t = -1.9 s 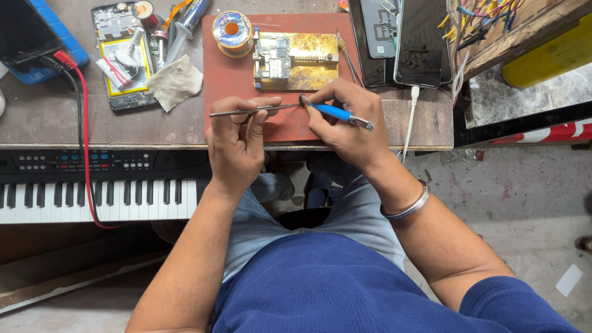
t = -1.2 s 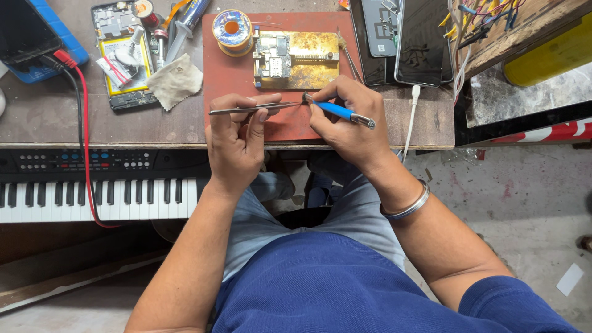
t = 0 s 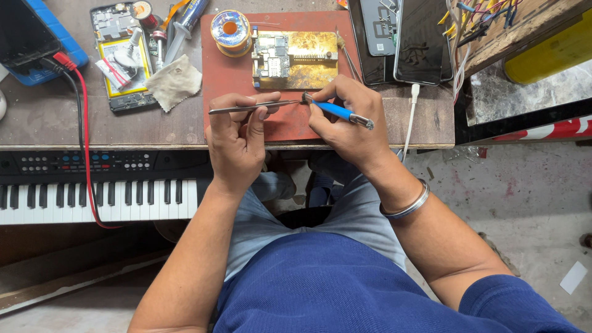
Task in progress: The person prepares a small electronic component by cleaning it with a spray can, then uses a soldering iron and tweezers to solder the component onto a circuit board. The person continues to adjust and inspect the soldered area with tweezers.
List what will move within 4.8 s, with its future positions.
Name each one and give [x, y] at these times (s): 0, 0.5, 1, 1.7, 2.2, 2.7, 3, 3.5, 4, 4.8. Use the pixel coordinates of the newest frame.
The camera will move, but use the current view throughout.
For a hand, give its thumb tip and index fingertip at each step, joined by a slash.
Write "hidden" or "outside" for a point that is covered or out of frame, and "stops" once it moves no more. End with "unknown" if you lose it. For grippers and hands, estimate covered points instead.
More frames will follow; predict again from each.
metal tweezers: [255, 107] [254, 108] [254, 109] [255, 111] [255, 111] [243, 91] [240, 86] stops
left hand: [263, 107]/[249, 101] [262, 108]/[248, 101] [262, 109]/[248, 101] [264, 112]/[250, 105] [263, 110]/[251, 104] [251, 91]/[236, 81] [248, 84]/[232, 73] stops

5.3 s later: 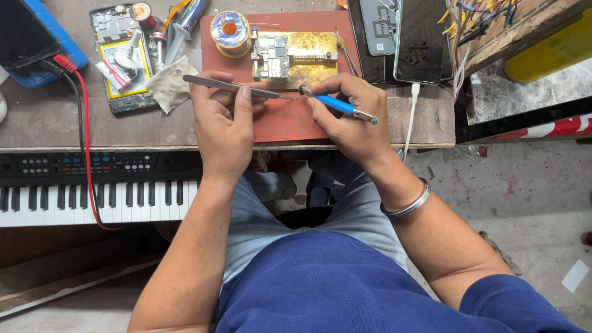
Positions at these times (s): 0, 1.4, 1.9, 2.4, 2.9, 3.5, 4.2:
metal tweezers: [240, 89] [255, 115] stops
left hand: [246, 88]/[231, 77] [268, 119]/[244, 111] stops

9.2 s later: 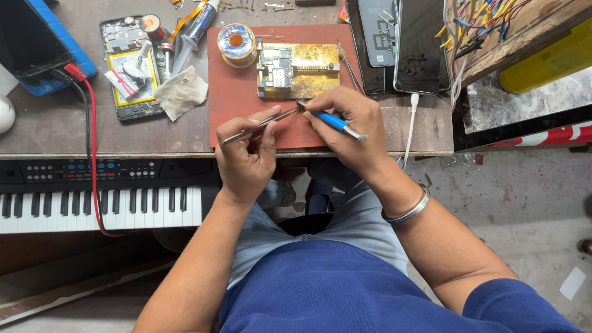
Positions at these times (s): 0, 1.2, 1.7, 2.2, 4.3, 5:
metal tweezers: [260, 126] [253, 126] [255, 125] [258, 122] [257, 121] [278, 133]
blue-handled cleaning brush: [332, 121] [353, 110] [364, 107] [335, 79] [194, 94] [194, 94]
left hand: [275, 127]/[253, 121] [267, 128]/[241, 125] [269, 126]/[245, 121] [273, 121]/[251, 116] [270, 121]/[248, 117] [297, 123]/[276, 122]
right hand: [308, 114]/[313, 106] [320, 98]/[330, 91] [336, 94]/[349, 84] [306, 83]/[302, 65] outside [293, 123]/[295, 93]

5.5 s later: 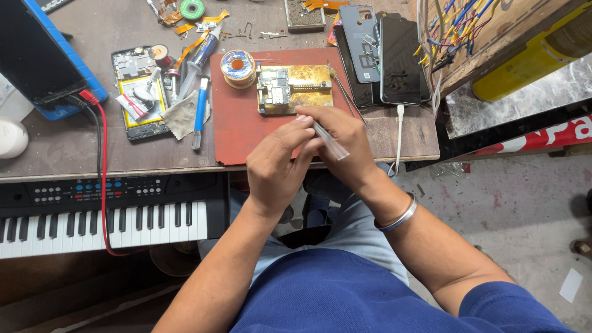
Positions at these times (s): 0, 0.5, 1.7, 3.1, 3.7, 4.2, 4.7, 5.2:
metal tweezers: [327, 138] [354, 78] [353, 93] [350, 94] [352, 94] [350, 95] stops
left hand: [319, 138]/[309, 129] [276, 76]/[272, 63] [274, 99]/[272, 91] [279, 99]/[271, 92] stops
right hand: [305, 130]/[302, 108] [321, 92]/[314, 84] [317, 104]/[320, 97] [316, 102]/[317, 93] [318, 101]/[322, 90] [316, 101]/[318, 92] stops

